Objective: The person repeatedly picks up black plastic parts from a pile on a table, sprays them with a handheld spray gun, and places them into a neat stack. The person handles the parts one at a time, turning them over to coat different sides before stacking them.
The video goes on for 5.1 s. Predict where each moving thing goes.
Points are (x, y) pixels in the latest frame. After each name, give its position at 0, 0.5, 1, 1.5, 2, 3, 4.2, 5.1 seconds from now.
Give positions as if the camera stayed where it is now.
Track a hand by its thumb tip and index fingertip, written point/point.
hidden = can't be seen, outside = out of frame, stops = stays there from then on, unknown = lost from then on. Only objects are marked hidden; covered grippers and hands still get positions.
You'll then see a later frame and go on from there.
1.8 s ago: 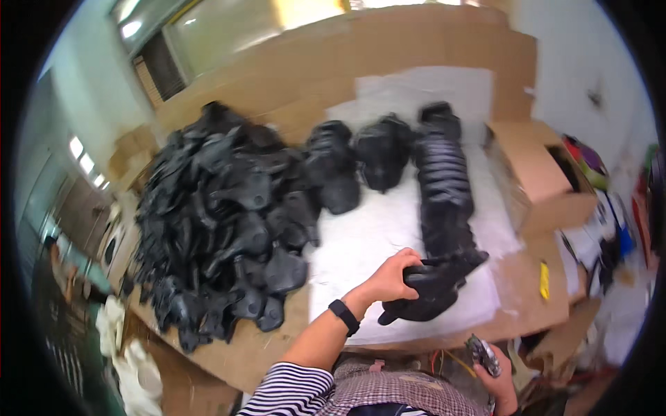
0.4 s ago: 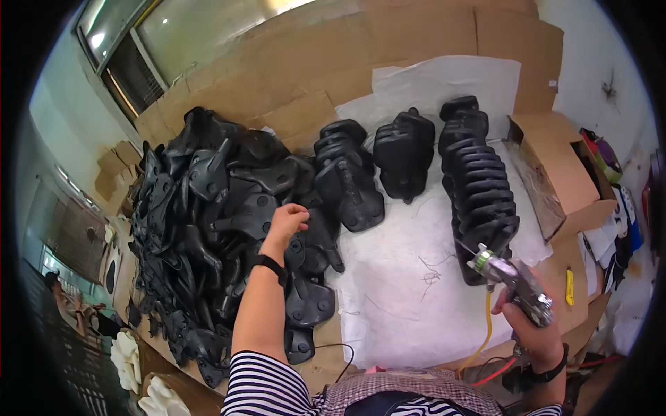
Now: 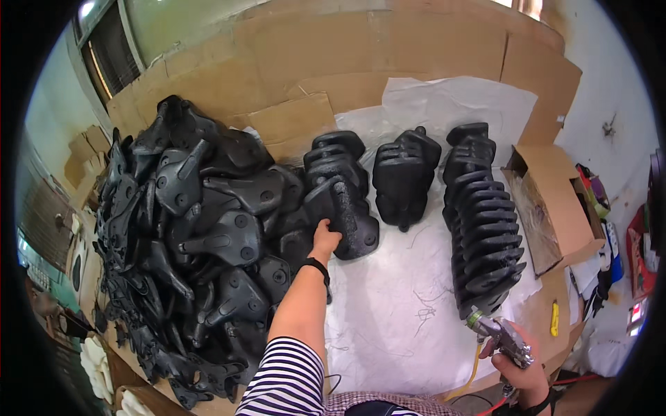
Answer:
metal spray gun: (502, 337) (494, 303) (472, 317) (486, 318) (500, 312) (462, 324) (507, 316) (467, 323)
black plastic saddle shell: (346, 218) (279, 207) hidden hidden hidden hidden hidden hidden
bunch of black saddle shells: hidden (342, 212) (331, 217) (317, 213) (349, 214) (243, 76) hidden hidden
bunch of black saddle shells: hidden hidden hidden hidden hidden (352, 183) (392, 170) (414, 170)
left hand: (336, 233)/(329, 221) (260, 232)/(259, 222) (310, 227)/(305, 214) (295, 227)/(293, 213) (338, 223)/(329, 213) (207, 105)/(198, 94) (353, 178)/(351, 171) (389, 198)/(384, 185)
right hand: (488, 360)/(496, 325) (479, 330)/(487, 295) (464, 334)/(466, 307) (474, 334)/(480, 305) (489, 328)/(498, 301) (454, 341)/(457, 314) (497, 336)/(507, 308) (460, 340)/(464, 315)

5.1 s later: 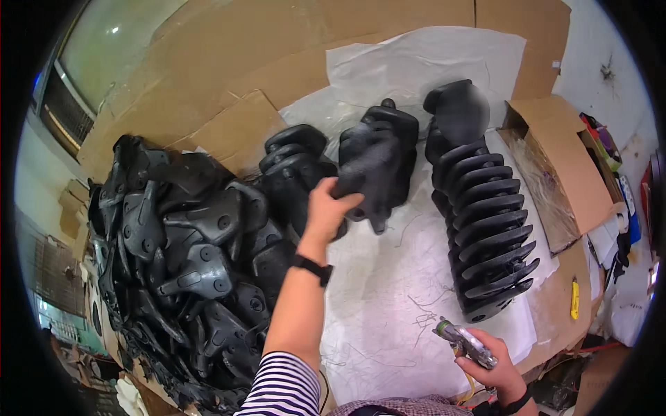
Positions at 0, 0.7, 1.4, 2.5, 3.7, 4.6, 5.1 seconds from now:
metal spray gun: (466, 343) (498, 323) (459, 329) (465, 333) (478, 323) (474, 318) (465, 315)
bunch of black saddle shells: (366, 172) (287, 219) (342, 174) hidden hidden hidden hidden
bunch of black saddle shells: hidden hidden hidden (305, 187) (385, 178) (349, 160) (376, 160)
left hand: (357, 198)/(349, 183) (281, 214)/(282, 200) (323, 195)/(328, 170) (254, 182)/(245, 172) (372, 186)/(363, 169) (335, 170)/(334, 157) (361, 170)/(354, 156)
right hand: (458, 363)/(462, 334) (483, 346)/(496, 312) (451, 346)/(457, 318) (457, 351)/(466, 318) (465, 345)/(476, 312) (463, 336)/(472, 307) (453, 333)/(462, 304)

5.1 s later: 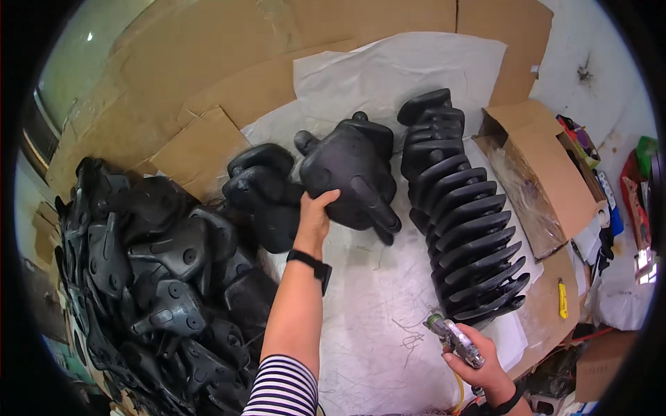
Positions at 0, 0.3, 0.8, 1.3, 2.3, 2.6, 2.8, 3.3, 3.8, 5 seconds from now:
metal spray gun: (456, 339) (501, 324) (466, 334) (512, 319) (429, 341) (432, 350) (432, 351) (465, 337) (472, 321) (442, 349)
bunch of black saddle shells: (349, 179) (276, 205) (348, 191) (285, 219) (364, 199) (144, 154) (39, 191) hidden hidden hidden
bunch of black saddle shells: hidden hidden hidden hidden (281, 229) (281, 229) (281, 229) (281, 229) (291, 222) (160, 219)
left hand: (332, 192)/(324, 176) (263, 227)/(256, 206) (331, 194)/(334, 181) (269, 238)/(265, 215) (351, 206)/(350, 189) (158, 196)/(150, 183) (58, 239)/(65, 235) (257, 226)/(253, 213) (274, 229)/(274, 215) (155, 238)/(145, 213)
right hand: (446, 358)/(452, 329) (481, 352)/(497, 314) (455, 354)/(462, 324) (495, 348)/(512, 307) (424, 358)/(425, 334) (427, 369)/(427, 340) (424, 370)/(425, 340) (454, 357)/(462, 323) (463, 342)/(471, 308) (427, 373)/(431, 339)

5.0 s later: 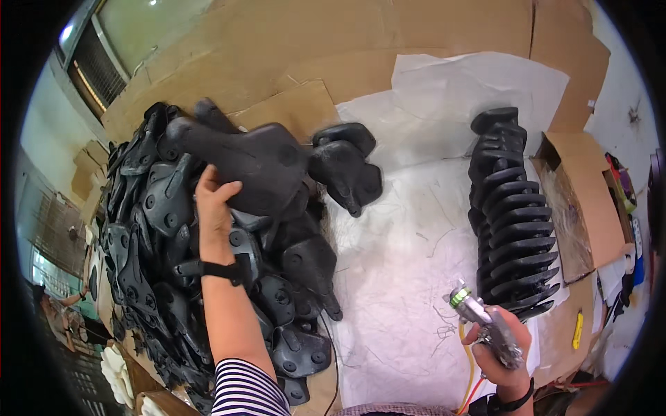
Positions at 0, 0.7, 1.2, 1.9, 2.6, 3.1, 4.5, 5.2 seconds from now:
metal spray gun: (487, 324) (474, 306) (490, 306) (519, 291) (509, 313) (477, 286) (446, 361) outside
bunch of black saddle shells: (343, 175) (329, 178) (332, 193) (347, 192) (317, 189) (315, 168) hidden hidden
left hand: (239, 183)/(232, 159) (309, 191)/(302, 170) (311, 201)/(309, 183) (341, 198)/(337, 176) (310, 211)/(291, 180) (300, 176)/(300, 138) (162, 366)/(175, 369) outside/(254, 409)
right hand: (469, 347)/(481, 312) (463, 325)/(472, 297) (481, 325)/(488, 296) (510, 325)/(522, 279) (496, 335)/(505, 299) (476, 315)/(483, 282) (438, 381)/(442, 352) outside

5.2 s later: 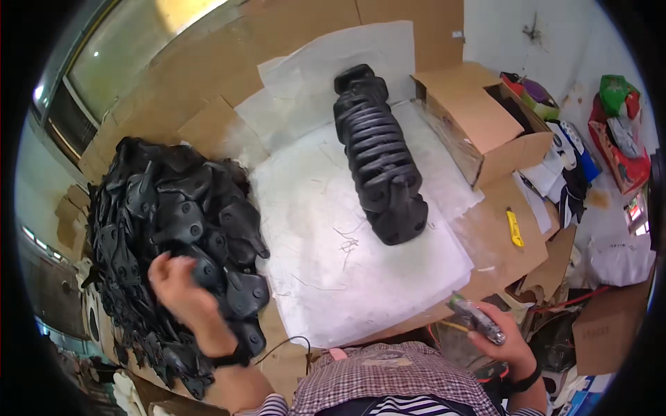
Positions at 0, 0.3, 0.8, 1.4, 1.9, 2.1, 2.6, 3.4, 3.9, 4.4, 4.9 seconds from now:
metal spray gun: (478, 318) (539, 313) (530, 294) (511, 306) (511, 318) (520, 316) (495, 325) (466, 295) (480, 262) (521, 287) (513, 277)
bunch of black saddle shells: (400, 215) (400, 215) (350, 227) (361, 218) (391, 206) (396, 200) (395, 226) (382, 240) (75, 141) hidden hidden
bunch of black saddle shells: hidden hidden hidden hidden hidden hidden hidden hidden (387, 197) (387, 197) (340, 189)
left hand: (175, 264)/(167, 255) (354, 227)/(346, 214) (321, 249)/(318, 238) (335, 238)/(328, 218) (370, 219)/(364, 209) (383, 215)/(369, 201) (379, 244)/(367, 219) (373, 251)/(370, 218) (193, 198)/(187, 190) (342, 206)/(337, 196) (316, 208)/(313, 196)
right hand: (464, 339)/(466, 307) (530, 333)/(538, 301) (524, 313)/(527, 282) (507, 323)/(510, 294) (504, 334)/(506, 309) (511, 334)/(517, 306) (487, 340)/(493, 314) (458, 309)/(460, 284) (474, 280)/(472, 256) (511, 306)/(519, 274) (500, 297)/(507, 266)

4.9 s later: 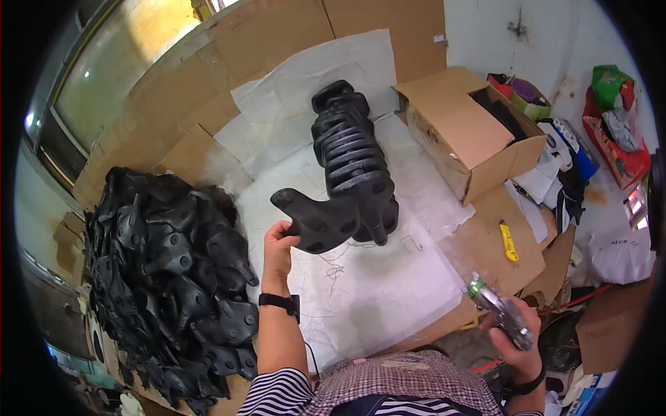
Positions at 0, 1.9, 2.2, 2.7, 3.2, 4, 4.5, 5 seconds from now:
metal spray gun: (502, 312) (470, 319) (462, 315) (496, 332) (488, 295) (474, 285) (455, 289) (422, 291)
bunch of black saddle shells: (321, 222) (363, 216) (218, 190) hidden hidden hidden hidden hidden
bunch of black saddle shells: hidden hidden (367, 204) (367, 204) (332, 209) (310, 197) (373, 206) (146, 156)
left hand: (301, 239)/(297, 227) (344, 218)/(341, 193) (203, 220)/(193, 200) (295, 215)/(291, 207) (310, 225)/(308, 214) (295, 212)/(292, 196) (366, 212)/(355, 195) (150, 193)/(138, 190)
right hand: (487, 333)/(496, 300) (464, 334)/(468, 310) (454, 334)/(460, 305) (479, 351)/(492, 315) (477, 314)/(483, 283) (467, 302)/(473, 274) (446, 306)/(452, 281) (416, 310)/(419, 285)

